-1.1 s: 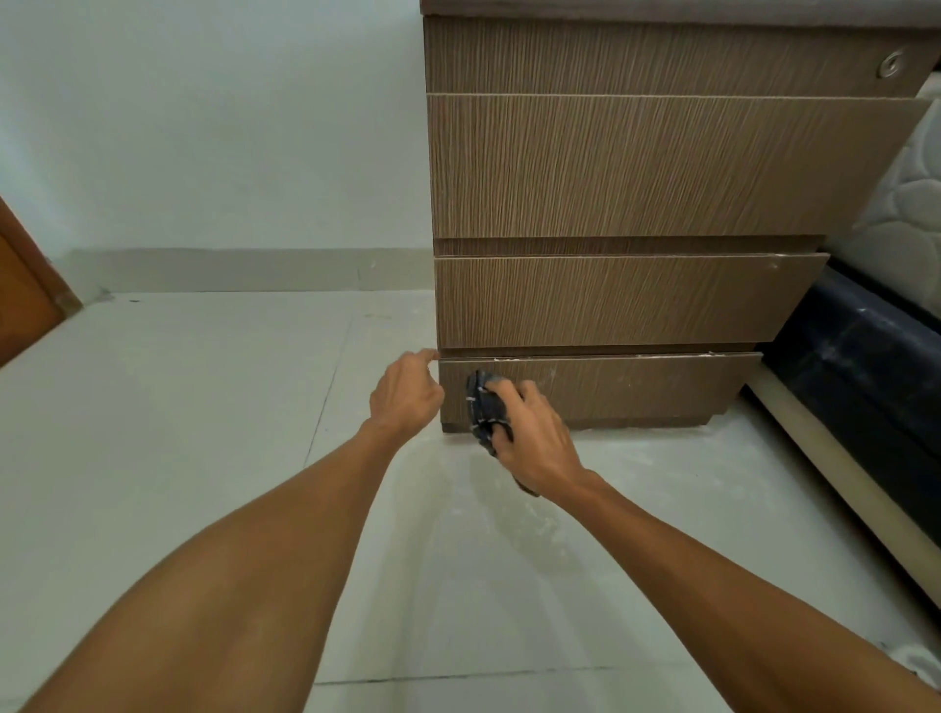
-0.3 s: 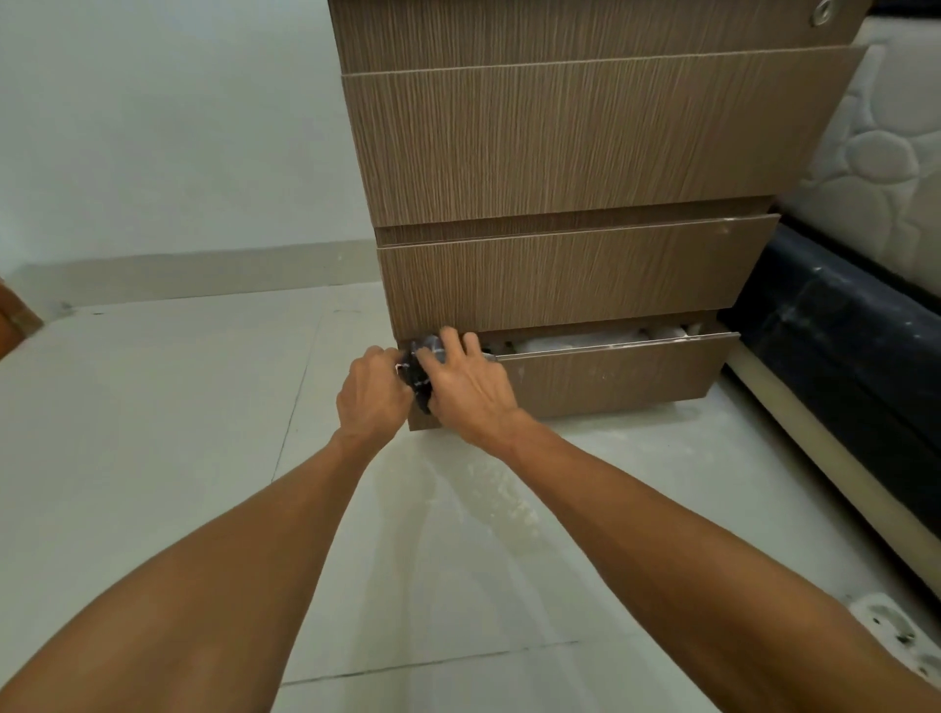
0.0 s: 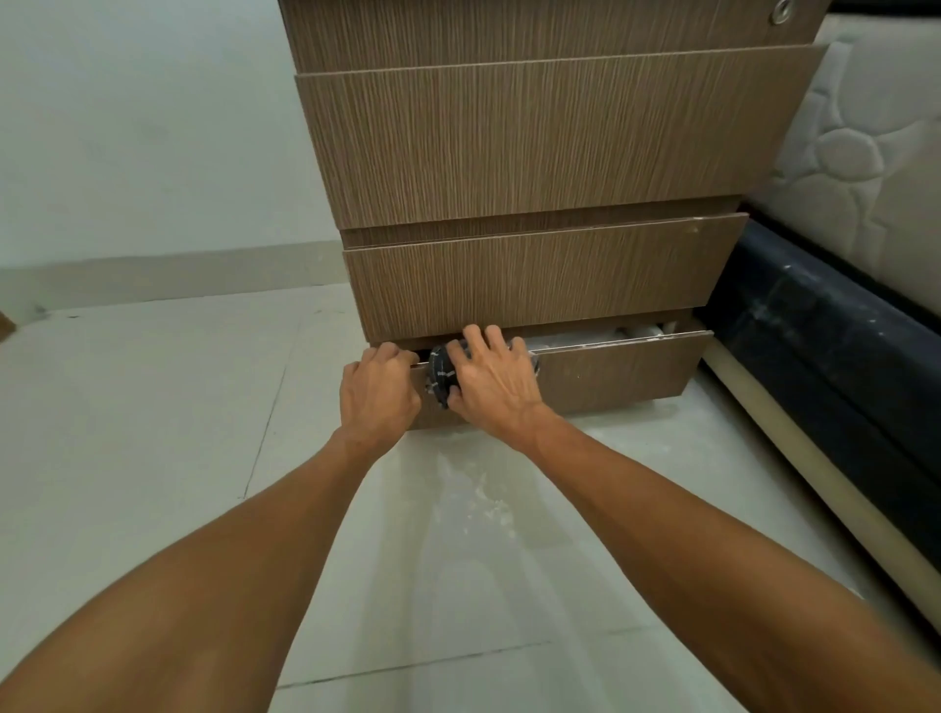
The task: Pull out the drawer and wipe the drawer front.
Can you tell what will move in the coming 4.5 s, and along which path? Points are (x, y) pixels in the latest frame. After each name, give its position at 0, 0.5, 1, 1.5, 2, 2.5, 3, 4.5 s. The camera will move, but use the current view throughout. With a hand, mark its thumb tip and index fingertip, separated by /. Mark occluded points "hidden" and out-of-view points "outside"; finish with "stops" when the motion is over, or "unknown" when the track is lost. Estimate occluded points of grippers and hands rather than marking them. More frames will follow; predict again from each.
grey plaid rag: (448, 373) (606, 355) (656, 345) (681, 331) (678, 373) (498, 387) (404, 417) (628, 378)
brown woodgrain drawer: (551, 378) (536, 383) (539, 381) (537, 381) (535, 384) (545, 374) (540, 379) (529, 370)
left hand: (404, 376)/(412, 359) (460, 361)/(461, 359) (463, 361)/(459, 361) (460, 359)/(459, 357) (460, 349)/(465, 357) (459, 348)/(454, 364) (453, 349)/(457, 367) (402, 404)/(430, 349)
right hand: (452, 386)/(460, 350) (606, 375)/(603, 332) (646, 341)/(662, 319) (660, 327)/(674, 318) (730, 347)/(709, 351) (545, 366)/(497, 381) (433, 391)/(408, 380) (674, 347)/(625, 348)

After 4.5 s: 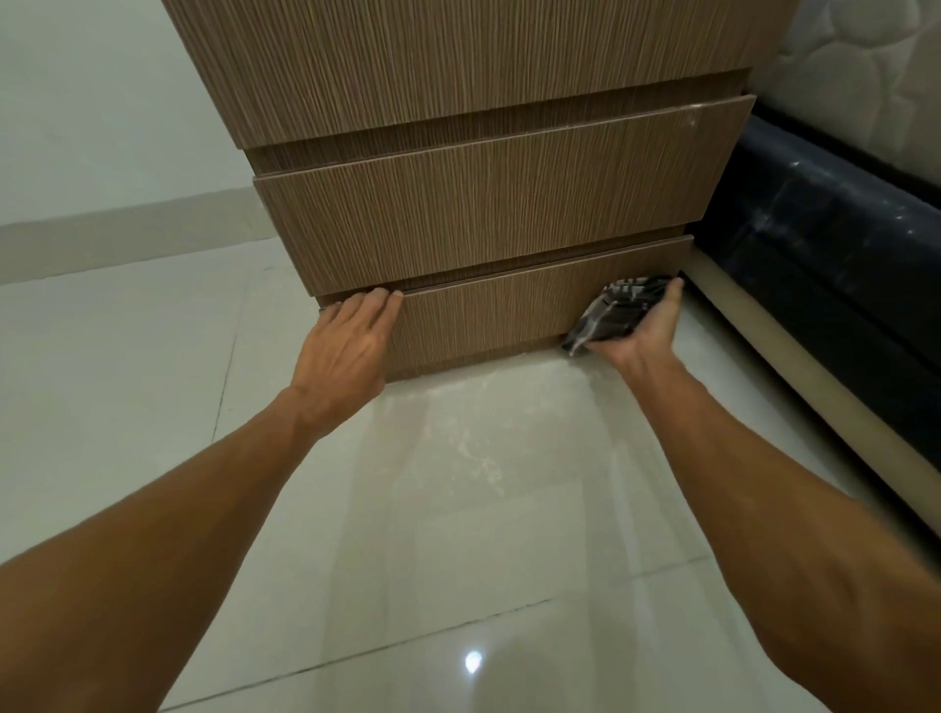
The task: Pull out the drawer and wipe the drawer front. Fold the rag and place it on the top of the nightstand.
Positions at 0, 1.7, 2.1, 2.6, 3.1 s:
grey plaid rag: (617, 310) (673, 321) (545, 219) outside outside
left hand: (364, 364)/(390, 298) (387, 356)/(390, 311) (347, 235)/(370, 344) outside outside
right hand: (669, 270)/(612, 277) (709, 309)/(681, 308) (623, 196)/(553, 175) outside outside

